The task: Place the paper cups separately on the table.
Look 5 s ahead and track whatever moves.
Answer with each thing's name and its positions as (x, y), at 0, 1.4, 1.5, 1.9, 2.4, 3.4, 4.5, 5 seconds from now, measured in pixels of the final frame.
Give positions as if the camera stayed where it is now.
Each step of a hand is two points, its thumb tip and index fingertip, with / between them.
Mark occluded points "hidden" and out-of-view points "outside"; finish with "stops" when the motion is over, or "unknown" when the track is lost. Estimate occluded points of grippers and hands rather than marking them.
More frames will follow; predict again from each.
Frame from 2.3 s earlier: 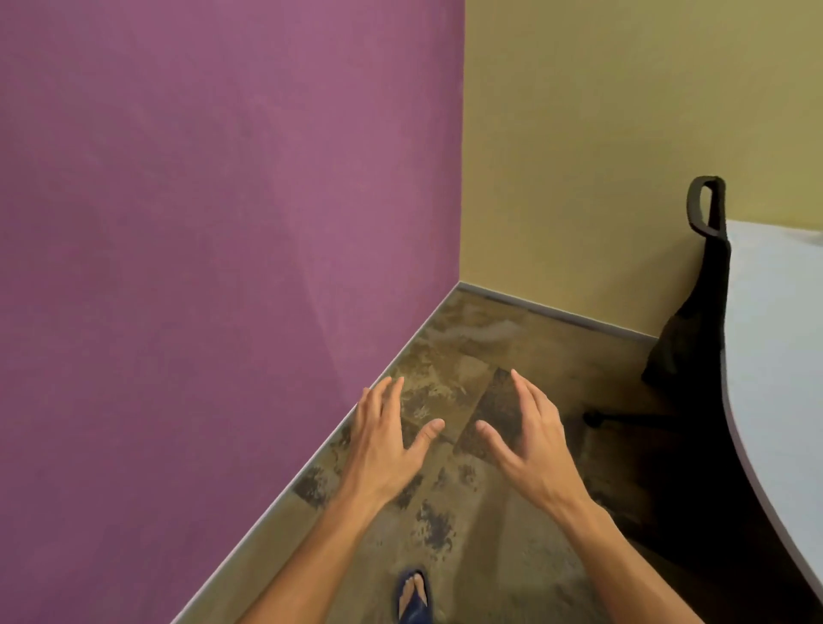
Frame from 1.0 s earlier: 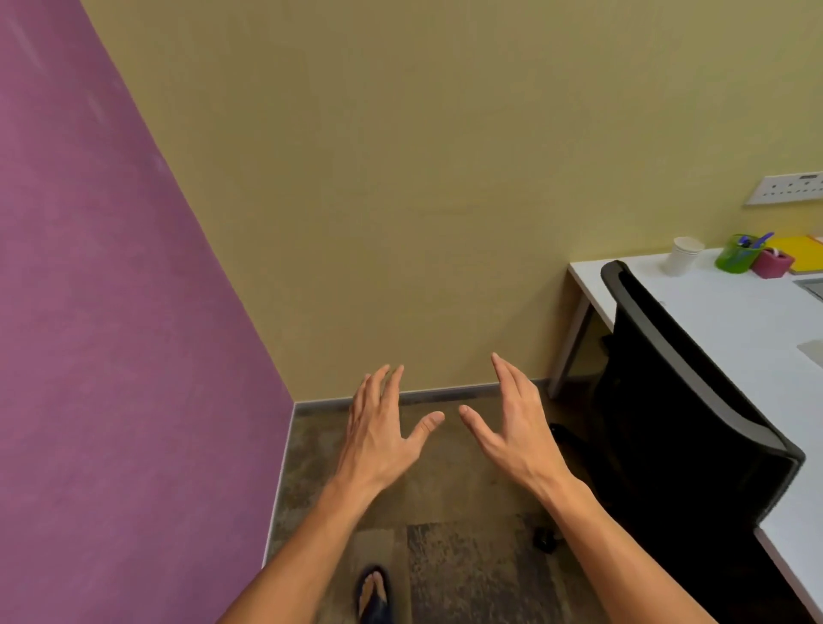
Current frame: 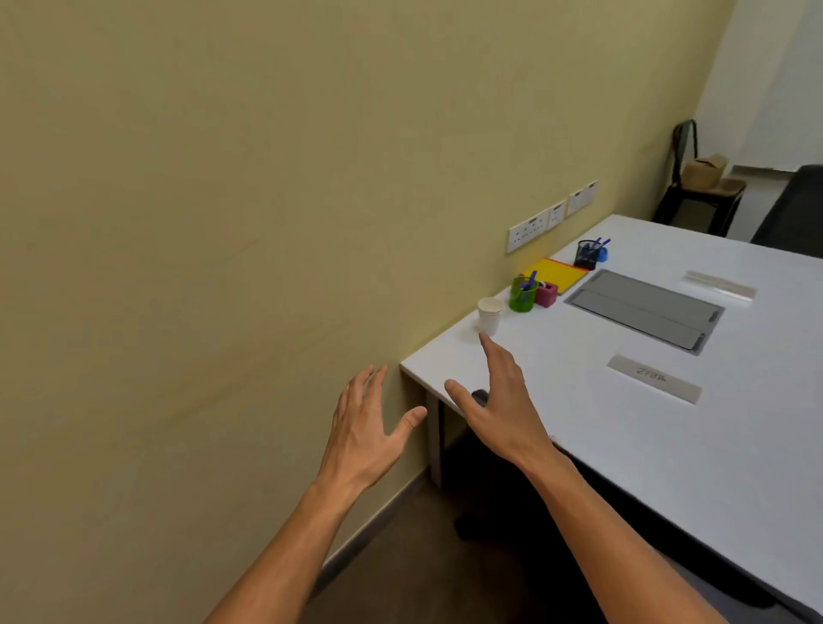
white paper cup: (489, 319) (489, 319) (489, 319) (489, 319) (501, 319) (613, 361) outside outside
white paper cup: (489, 315) (489, 315) (489, 315) (489, 315) (505, 316) (629, 357) outside outside
white paper cup: (489, 311) (489, 311) (489, 311) (489, 311) (507, 313) (639, 352) outside outside
left hand: (421, 402)/(380, 359) (478, 346)/(465, 325) (481, 361)/(470, 339) (481, 364)/(471, 339) (483, 367)/(474, 344) (625, 383)/(651, 338) outside outside
right hand: (449, 377)/(483, 329) (483, 305)/(509, 294) (479, 311)/(506, 296) (474, 315)/(495, 295) (490, 312)/(519, 305) (599, 330)/(688, 313) outside outside

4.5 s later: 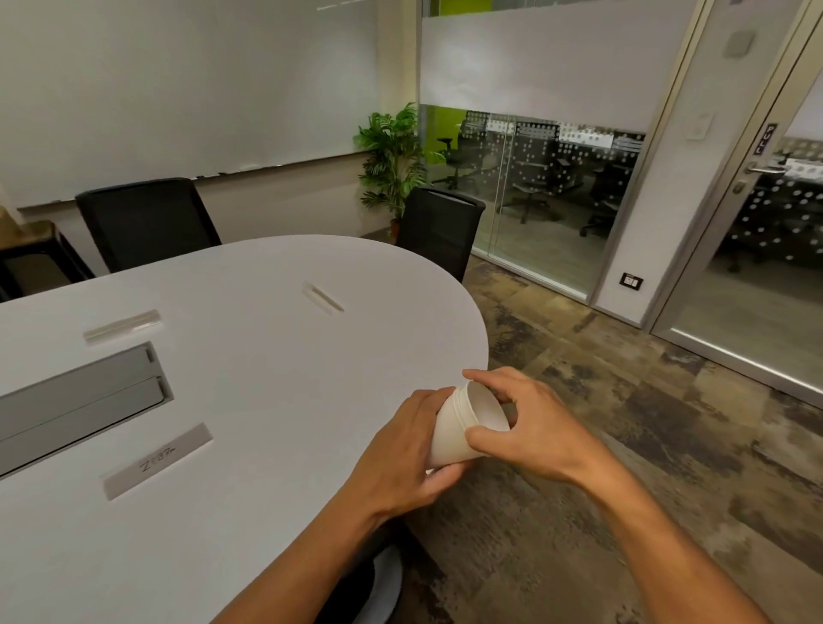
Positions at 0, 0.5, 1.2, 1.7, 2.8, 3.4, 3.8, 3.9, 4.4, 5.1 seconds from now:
white paper cup: (453, 432) (457, 366) (468, 330) (382, 344) (249, 410) stops
white paper cup: (465, 423) (482, 341) (501, 298) (457, 297) (355, 315) (355, 316) (388, 312) (400, 307) (470, 288) (523, 235)
white paper cup: (478, 413) (492, 334) (515, 288) (470, 287) (363, 305) (362, 308) (392, 304) (403, 301) (478, 263) (557, 210)
left hand: (470, 465)/(458, 395) (477, 387)/(457, 342) (486, 342)/(462, 312) (404, 347)/(366, 339) (272, 403)/(235, 417) (376, 361)/(336, 361) (406, 317)/(378, 311) (417, 311)/(392, 300) (484, 288)/(459, 277) (535, 243)/(512, 230)
right hand: (473, 436)/(461, 365) (486, 347)/(475, 297) (508, 298)/(499, 264) (466, 298)/(456, 270) (361, 318)/(351, 297) (362, 322)/(350, 300) (391, 316)/(378, 295) (402, 312)/(387, 292) (478, 268)/(463, 249) (554, 208)/(559, 195)

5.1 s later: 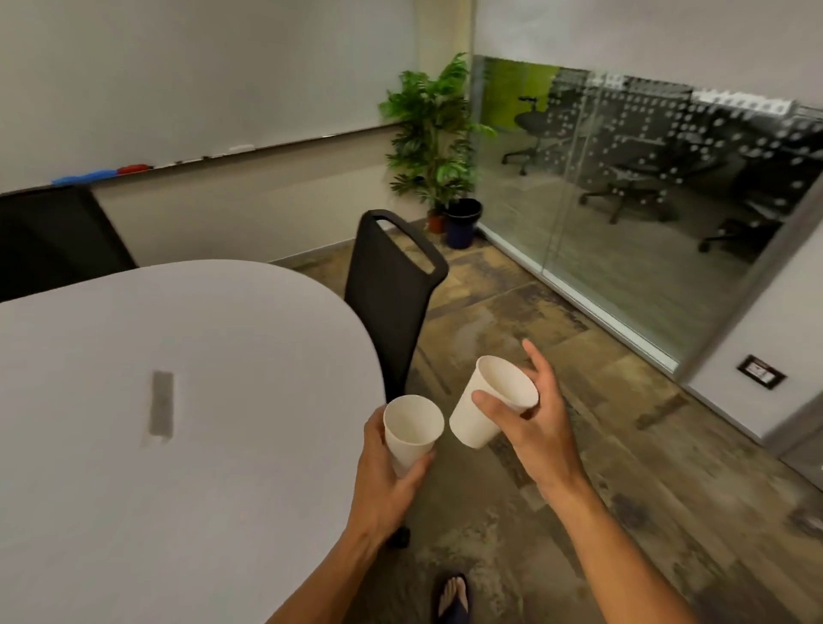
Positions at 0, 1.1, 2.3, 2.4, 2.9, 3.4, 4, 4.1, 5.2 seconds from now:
white paper cup: (411, 431) (504, 228) (401, 179) (391, 177) (346, 167) (273, 202) (188, 299) (187, 308) (185, 337)
white paper cup: (492, 400) (553, 224) (416, 160) (402, 159) (352, 146) (280, 178) (204, 230) (202, 235) (175, 223)
left hand: (441, 451)/(399, 404) (522, 239)/(499, 221) (412, 184)/(389, 177) (403, 181)/(379, 177) (353, 167)/(333, 168) (282, 201)/(267, 206) (199, 290)/(188, 307) (196, 301)/(185, 317) (202, 282)/(186, 288)
right hand: (480, 398)/(525, 339) (544, 224)/(557, 205) (415, 164)/(408, 155) (404, 164)/(395, 156) (358, 147)/(341, 147) (288, 181)/(271, 180) (220, 236)/(195, 231) (219, 241)/(192, 235) (187, 222)/(163, 228)

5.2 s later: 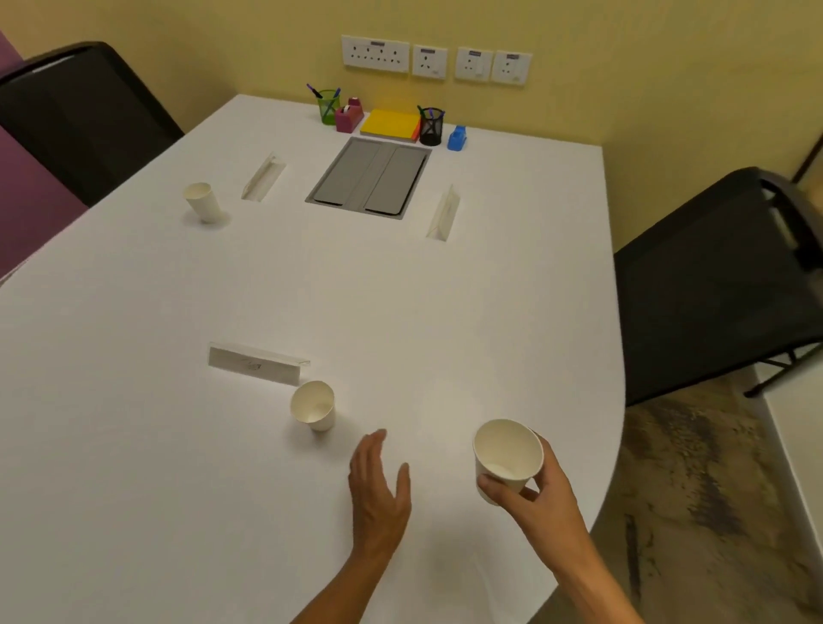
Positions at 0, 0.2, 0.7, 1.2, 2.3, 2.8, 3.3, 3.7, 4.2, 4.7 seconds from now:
white paper cup: (505, 459) (548, 452) outside outside outside (793, 118) (668, 136) (584, 143) (502, 154) (469, 173)
left hand: (404, 467)/(384, 432) (479, 466)/(462, 425) (721, 465)/(678, 405) outside outside outside/(749, 162) (781, 180)/(711, 184) (605, 204)/(566, 198) (557, 217)/(515, 246) (557, 219)/(514, 247)
right hand: (481, 486)/(510, 431) (522, 477)/(551, 419) (806, 494)/outside outside outside (796, 128)/(775, 106) (673, 146)/(650, 129) (596, 151)/(569, 143) (507, 163)/(494, 147) (477, 181)/(463, 168)

